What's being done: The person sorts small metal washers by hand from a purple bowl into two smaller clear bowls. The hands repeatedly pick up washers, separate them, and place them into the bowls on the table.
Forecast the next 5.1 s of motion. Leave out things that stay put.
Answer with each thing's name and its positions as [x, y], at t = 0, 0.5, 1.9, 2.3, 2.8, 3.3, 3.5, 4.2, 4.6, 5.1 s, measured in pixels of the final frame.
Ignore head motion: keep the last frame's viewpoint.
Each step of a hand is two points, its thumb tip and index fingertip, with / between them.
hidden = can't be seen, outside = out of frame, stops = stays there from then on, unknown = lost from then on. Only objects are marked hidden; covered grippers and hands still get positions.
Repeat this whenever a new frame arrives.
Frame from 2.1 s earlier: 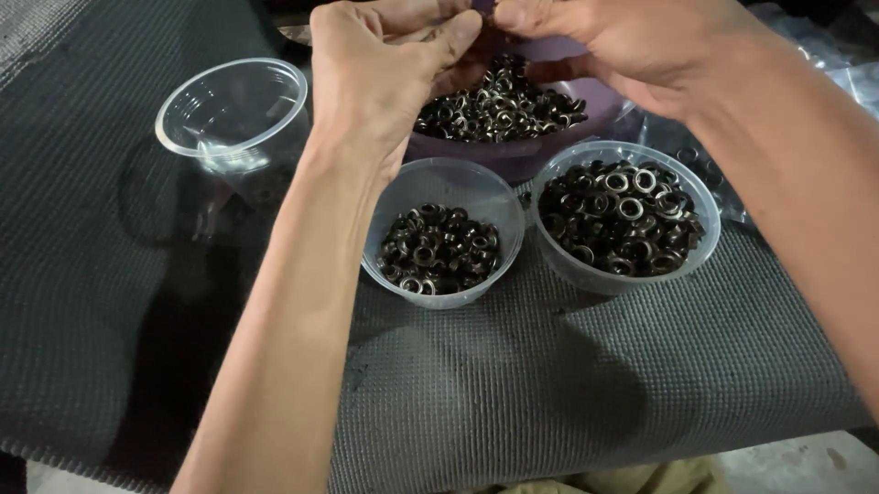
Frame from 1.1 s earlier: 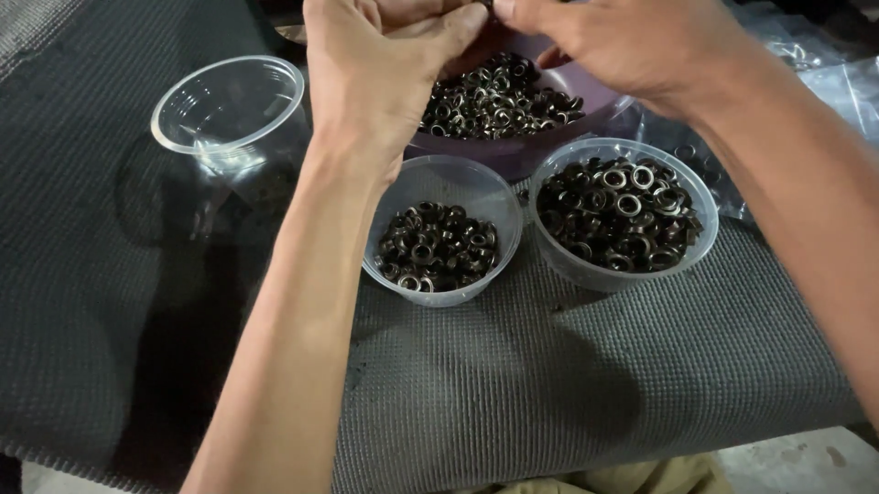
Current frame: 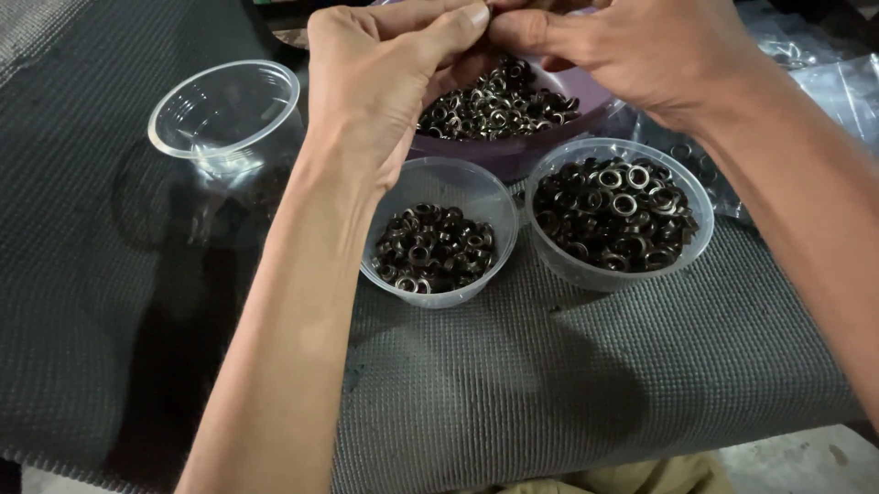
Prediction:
small dark metal washer: [490, 12] [490, 13] hidden hidden [475, 34] [485, 35] [487, 21] [483, 32] [476, 38] [491, 20]
left hand: [489, 14]/[487, 4] [486, 21]/[484, 11] [487, 23]/outside [488, 31]/[474, 20] [506, 43]/[502, 20] [493, 44]/[495, 41] [484, 29]/[487, 34] [481, 38]/[493, 31] [479, 45]/[481, 71] [452, 27]/[457, 19]
right hand: [490, 29]/[488, 19] [516, 8]/[500, 19] [477, 16]/[497, 18] [477, 22]/[491, 24] [479, 33]/[503, 30] [474, 24]/[494, 39] [475, 4]/[506, 33] [476, 36]/[506, 35] [472, 42]/[513, 49] [489, 11]/[502, 16]

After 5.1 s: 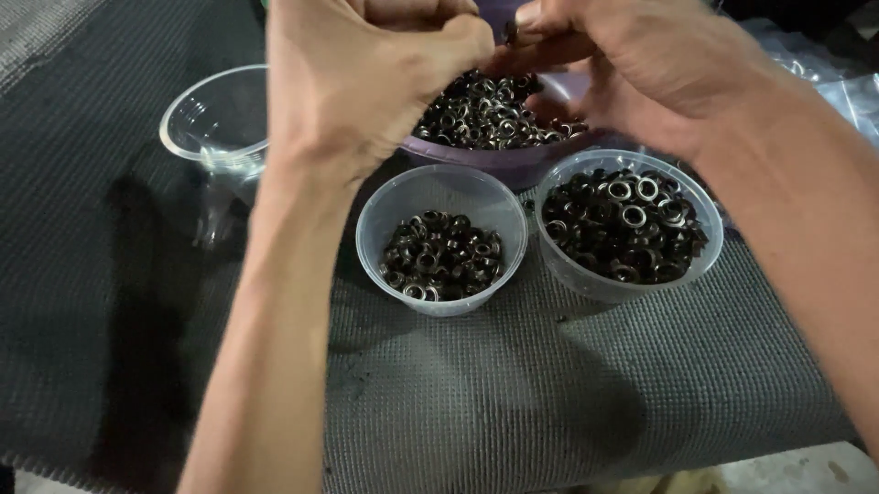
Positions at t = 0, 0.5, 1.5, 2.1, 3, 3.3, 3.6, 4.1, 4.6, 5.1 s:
left hand: [472, 35]/[479, 28] [240, 130]/[242, 115] [376, 94]/[363, 58] [436, 36]/[422, 31] [273, 112]/[245, 113] [303, 89]/[283, 96] [351, 69]/[336, 71] [415, 69]/[405, 70] [504, 67]/[488, 49] [480, 63]/[474, 63]
right hand: [507, 21]/[521, 27] [526, 82]/[531, 80] [456, 127]/[468, 129] [474, 57]/[473, 52] [445, 137]/[455, 136] [454, 136]/[464, 146] [501, 102]/[494, 107] [481, 141]/[480, 155] [502, 61]/[485, 71] [527, 49]/[514, 46]

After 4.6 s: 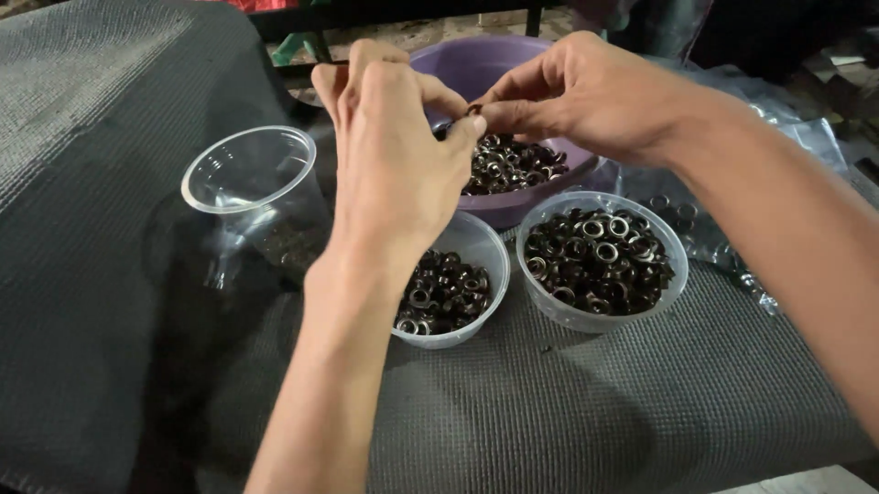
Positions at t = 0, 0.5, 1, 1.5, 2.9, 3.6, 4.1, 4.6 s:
small dark metal washer: [475, 110] [480, 114] [486, 113] [483, 113] [488, 96] [472, 84] [475, 76] [463, 89]
left hand: [479, 126]/[464, 112] [459, 122]/[453, 123] [475, 130]/[466, 131] [503, 129]/[495, 93] [488, 105]/[466, 97] [477, 94]/[469, 85] [478, 92]/[472, 68] [478, 99]/[459, 88]
right hand: [475, 122]/[464, 128] [497, 111]/[486, 109] [499, 108]/[499, 95] [488, 108]/[500, 102] [501, 92]/[494, 87] [490, 84]/[482, 103] [482, 81]/[469, 100] [485, 102]/[487, 108]

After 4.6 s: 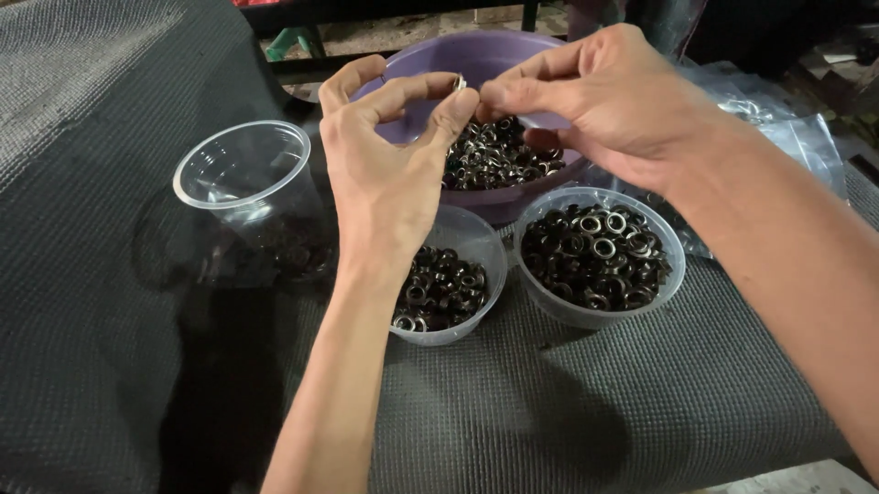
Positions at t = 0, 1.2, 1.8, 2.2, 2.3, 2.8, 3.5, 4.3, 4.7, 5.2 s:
shiny metal ring washer: hidden hidden hidden [476, 285] [476, 285] [476, 285] [477, 286] [477, 130] hidden hidden
left hand: [475, 94]/[456, 83] [470, 111]/[459, 93] [452, 158]/[459, 168] [438, 115]/[455, 135] [431, 117]/[441, 132] [446, 176]/[427, 173] [419, 156]/[465, 159] [465, 139]/[472, 138] [434, 129]/[437, 151] [448, 150]/[447, 142]
right hand: [482, 97]/[484, 104] [496, 92]/[507, 101] [500, 158]/[543, 169] [491, 114]/[508, 133] [482, 110]/[498, 135] [506, 181]/[468, 173] [469, 286]/[460, 277] [484, 144]/[488, 143] [461, 319]/[501, 308] [488, 244]/[492, 248]

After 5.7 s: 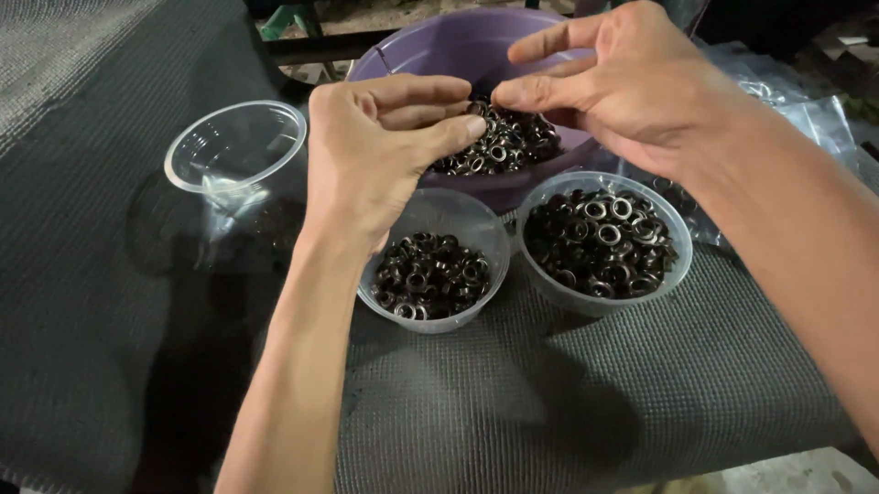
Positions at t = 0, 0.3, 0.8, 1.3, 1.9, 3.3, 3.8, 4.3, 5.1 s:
small dark metal washer: hidden hidden hidden hidden [477, 139] [487, 91] [503, 73] hidden hidden
left hand: [491, 126]/[471, 91] [488, 121]/[475, 87] [464, 113]/[457, 106] [437, 130]/[451, 123] [453, 140]/[479, 143] [516, 110]/[485, 68] [501, 77]/[499, 75] [456, 112]/[453, 89] [371, 289]/[359, 275]
right hand: [500, 103]/[506, 71] [509, 104]/[503, 80] [507, 102]/[520, 90] [469, 164]/[477, 166] [482, 166]/[486, 165] [502, 92]/[509, 52] [508, 76]/[495, 68] [493, 81]/[495, 84] [434, 291]/[430, 312]

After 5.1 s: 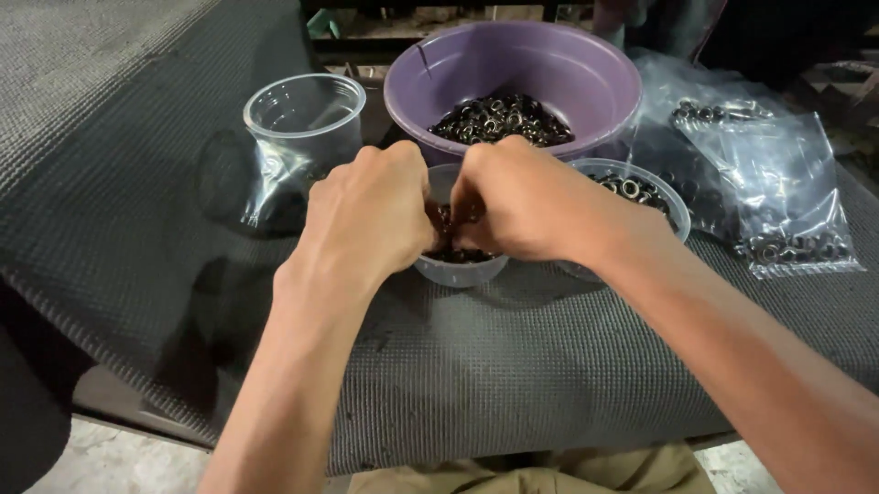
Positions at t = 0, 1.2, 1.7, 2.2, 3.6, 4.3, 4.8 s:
left hand: [411, 236]/[402, 222] [460, 193]/[466, 170] [428, 201]/[436, 200] [432, 219]/[426, 208] [466, 188]/[459, 179] [471, 170]/[472, 162] [454, 198]/[468, 186]
right hand: [470, 238]/[463, 258] [457, 185]/[459, 198] [475, 182]/[494, 201] [476, 222]/[494, 225] [465, 193]/[466, 218] [463, 162]/[472, 195] [484, 208]/[478, 218]

